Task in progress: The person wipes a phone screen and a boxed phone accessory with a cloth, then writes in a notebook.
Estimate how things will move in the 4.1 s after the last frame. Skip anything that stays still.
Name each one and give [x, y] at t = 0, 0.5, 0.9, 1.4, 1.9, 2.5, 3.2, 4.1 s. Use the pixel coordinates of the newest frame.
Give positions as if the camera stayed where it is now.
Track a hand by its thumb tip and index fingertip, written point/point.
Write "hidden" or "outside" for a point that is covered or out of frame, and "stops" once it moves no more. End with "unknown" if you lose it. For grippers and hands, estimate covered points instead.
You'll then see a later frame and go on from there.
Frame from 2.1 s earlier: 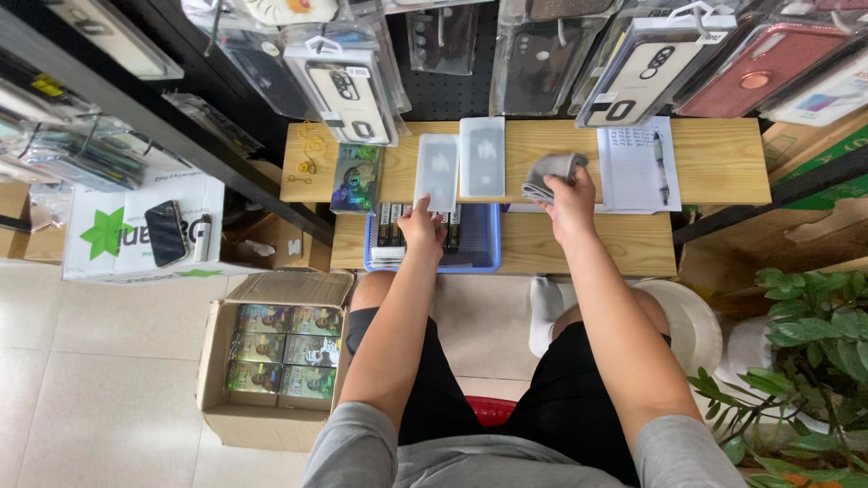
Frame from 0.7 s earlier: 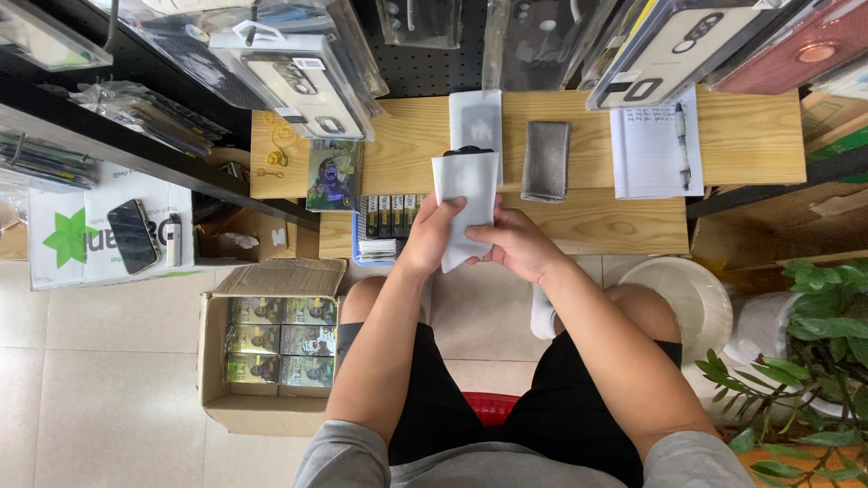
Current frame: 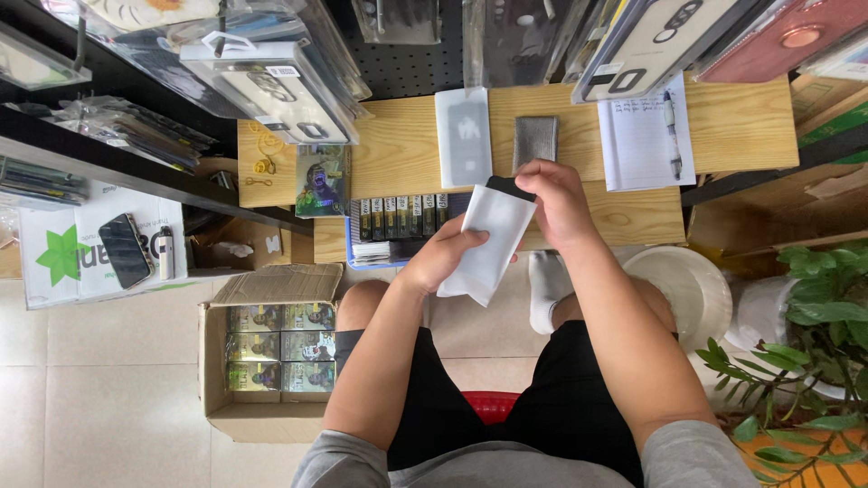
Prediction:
grey cleaning cloth: [536, 141] [536, 141] [536, 141] [536, 141] [536, 141] [529, 158] [536, 184] [453, 183]
black glass screen protector: [509, 187] [534, 189] [568, 173] [534, 188] [513, 208] [451, 175] [442, 181] [418, 160]
white protective sleeve: [487, 244] [500, 262] [412, 175] [408, 135] [391, 128] stops
left hand: [498, 242]/[511, 222] [503, 261]/[510, 246] [413, 167]/[372, 136] [415, 161]/[409, 142] [482, 174]/[537, 198] [414, 159]/[486, 156] [406, 159]/[479, 162] [378, 149]/[443, 136]
right hand: [518, 179]/[517, 184] [571, 140]/[525, 138] [636, 118]/[589, 113] [589, 127]/[542, 128] [557, 131]/[492, 147] [533, 168]/[554, 151] [540, 179]/[559, 183] [470, 190]/[496, 144]

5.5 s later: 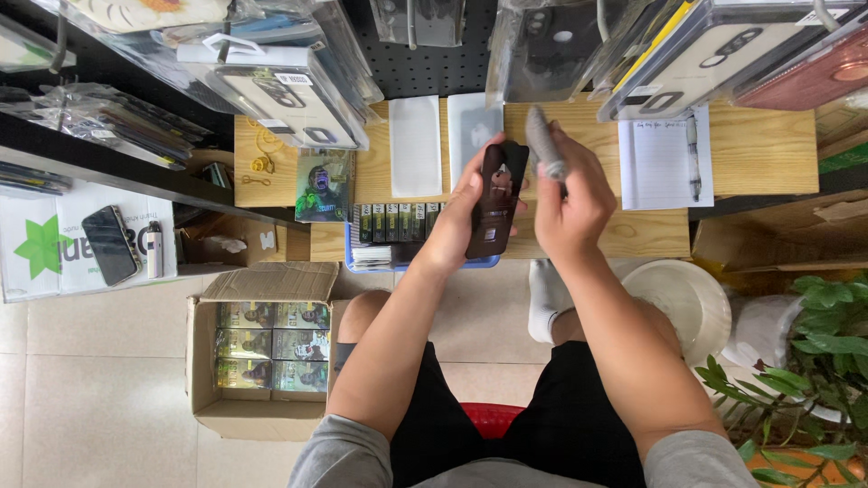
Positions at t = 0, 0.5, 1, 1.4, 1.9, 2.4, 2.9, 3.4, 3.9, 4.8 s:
grey cleaning cloth: [544, 146] [487, 181] [440, 263] [497, 206] [517, 168] [479, 204] [522, 164] [490, 189] [443, 246] [502, 159]
black glass screen protector: [496, 199] [472, 192] [428, 165] [470, 179] [488, 205] [457, 176] [501, 211] [488, 211] [444, 166] [485, 220]
left hand: [476, 174]/[498, 140] [446, 169]/[475, 157] [390, 139]/[449, 131] [455, 161]/[478, 128] [476, 182]/[496, 150] [431, 166]/[467, 153] [493, 186]/[512, 156] [472, 170]/[494, 150] [411, 152]/[463, 142] [487, 174]/[509, 156]
right hand: [551, 154]/[545, 143] [467, 207]/[452, 186] [457, 264]/[435, 246] [502, 183]/[514, 190] [527, 157]/[541, 166] [485, 188]/[504, 198] [531, 149]/[547, 150] [491, 179]/[517, 179] [449, 234]/[459, 231] [495, 180]/[485, 168]

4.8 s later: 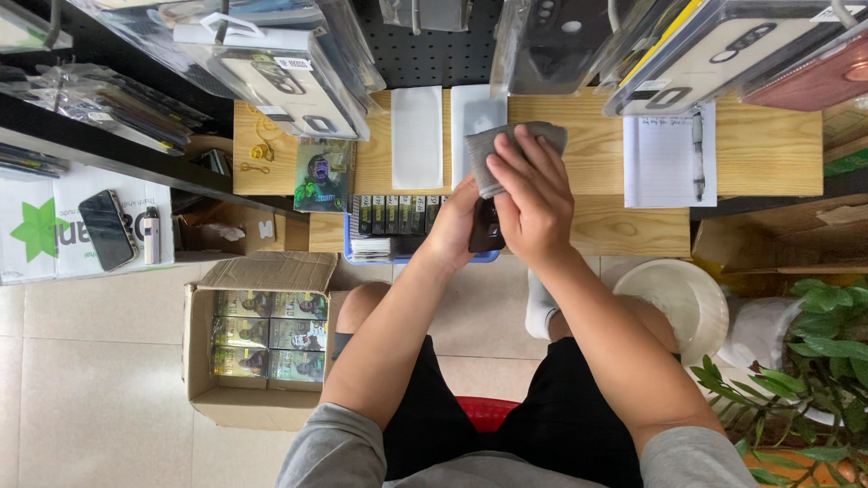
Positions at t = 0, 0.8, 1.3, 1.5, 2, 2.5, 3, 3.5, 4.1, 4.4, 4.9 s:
grey cleaning cloth: [505, 152] [473, 176] [454, 225] [474, 247] [508, 157] [512, 160] [503, 162] [455, 210] [523, 236] [545, 199] [547, 165]
black glass screen protector: [486, 214] [470, 143] [443, 152] [443, 152] [490, 214] [481, 219] [477, 204] [437, 149] [434, 166] [469, 186] [499, 197]
left hand: [489, 167]/[512, 149] [436, 141]/[480, 141] [408, 137]/[462, 126] [409, 133]/[451, 116] [488, 172]/[515, 146] [482, 174]/[502, 149] [458, 166]/[485, 151] [402, 143]/[433, 131] [394, 142]/[438, 130] [432, 151]/[496, 155] [472, 174]/[504, 163]
right hand: [496, 173]/[487, 161] [463, 216]/[444, 201] [450, 258]/[427, 249] [498, 236]/[486, 221] [512, 177]/[507, 162] [494, 184]/[482, 169] [478, 194]/[469, 173] [443, 252]/[425, 239] [546, 202]/[538, 199] [564, 165]/[558, 160] [548, 170]/[556, 151]

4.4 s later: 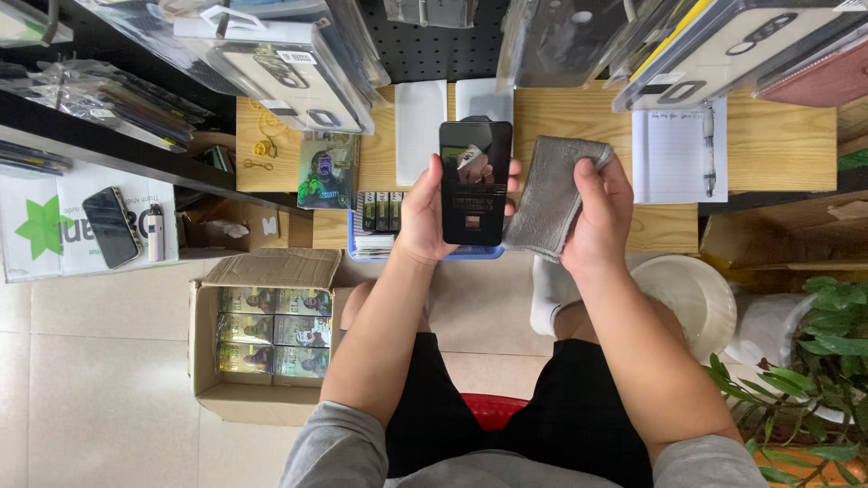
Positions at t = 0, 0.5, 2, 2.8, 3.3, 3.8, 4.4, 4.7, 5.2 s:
grey cleaning cloth: [553, 197] [555, 161] [503, 168] [461, 238] [543, 160] [541, 169] [497, 208] [498, 213] [493, 218]
black glass screen protector: [475, 183] [505, 194] [491, 214] [437, 167] [514, 186] [497, 197] [459, 156] [456, 156] [445, 151]
left hand: [437, 148]/[502, 151] [478, 171]/[510, 160] [504, 179]/[502, 145] [417, 137]/[421, 131] [504, 185]/[517, 160] [479, 180]/[509, 148] [448, 172]/[415, 121] [442, 172]/[412, 119] [432, 169]/[396, 120]
right hand: [573, 162]/[567, 157] [556, 167]/[564, 147] [510, 178]/[503, 167] [472, 243]/[456, 238] [552, 169]/[548, 151] [552, 166]/[552, 149] [515, 174]/[507, 173] [516, 179]/[509, 179] [513, 189]/[506, 185]

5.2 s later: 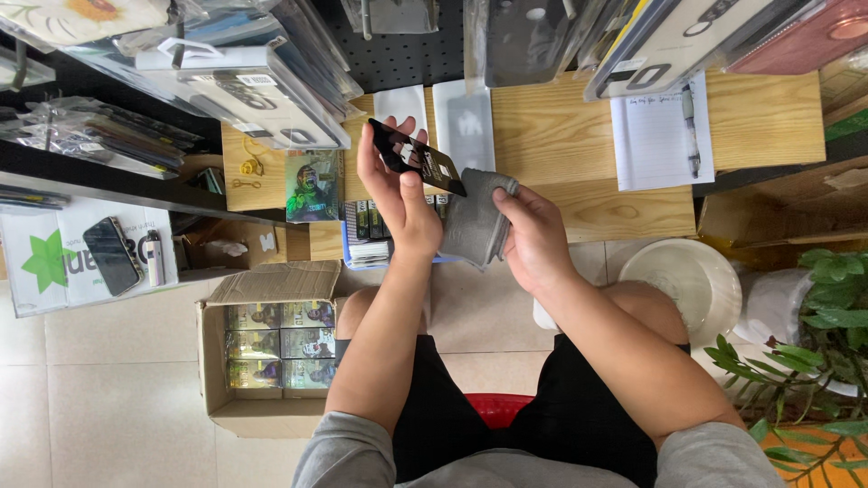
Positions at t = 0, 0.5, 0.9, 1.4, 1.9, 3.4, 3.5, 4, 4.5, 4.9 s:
grey cleaning cloth: [476, 218] [531, 156] [482, 165] [439, 218] [525, 188] [544, 149] stops
black glass screen protector: [418, 157] [468, 190] [467, 227] [413, 161] [416, 171] [491, 172] [494, 170] [513, 174] [534, 147] [498, 175]
white protective sleeve: [399, 106] [399, 106] [399, 106] [399, 106] [399, 106] [399, 106] [372, 140] [395, 141] [433, 142] [432, 128]
left hand: [406, 176]/[367, 131] [436, 159]/[473, 124] [446, 162]/[478, 142] [371, 147]/[410, 130] [370, 141]/[404, 110] [407, 146]/[381, 132] [414, 156]/[378, 139] [399, 175]/[393, 168] [426, 157]/[422, 157] [424, 150]/[464, 135]
right hand: [494, 188]/[487, 185] [539, 168]/[546, 151] [461, 200]/[448, 185] [431, 261]/[415, 250] [546, 147]/[537, 145] [541, 166]/[471, 169] [544, 165]/[474, 167] [563, 172]/[479, 165] [580, 146]/[499, 143] [543, 163]/[473, 184]

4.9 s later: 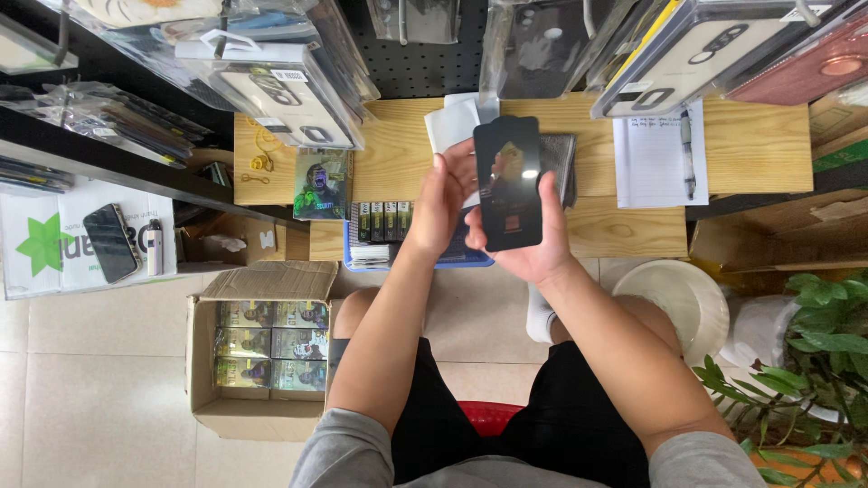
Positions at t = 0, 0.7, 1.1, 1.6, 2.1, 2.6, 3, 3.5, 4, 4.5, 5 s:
grey cleaning cloth: [557, 160] [557, 160] [540, 177] [525, 166] [458, 143] [448, 157] [440, 202] [477, 179] [479, 153] [483, 172] [467, 159]
black glass screen protector: [509, 183] [447, 206] [448, 223] [465, 226] [471, 239] [448, 183] [425, 183] [460, 195] [466, 207] [461, 197] [475, 228]
left hand: [438, 155]/[477, 144] [398, 164]/[460, 127] [397, 182]/[489, 171] [420, 178]/[496, 175] [450, 189]/[494, 177] [407, 170]/[475, 167] [375, 155]/[455, 138] [423, 168]/[492, 151] [437, 180]/[483, 164] [429, 174]/[479, 153] [460, 178]/[494, 172]
right hand: [553, 174]/[484, 190] [515, 168]/[524, 176] [541, 168]/[576, 147] [562, 169]/[573, 162] [511, 220]/[484, 190] [452, 240]/[429, 227] [446, 269]/[428, 262] [502, 191]/[519, 191] [500, 172]/[516, 168] [494, 178]/[504, 176] [486, 170]/[501, 162]

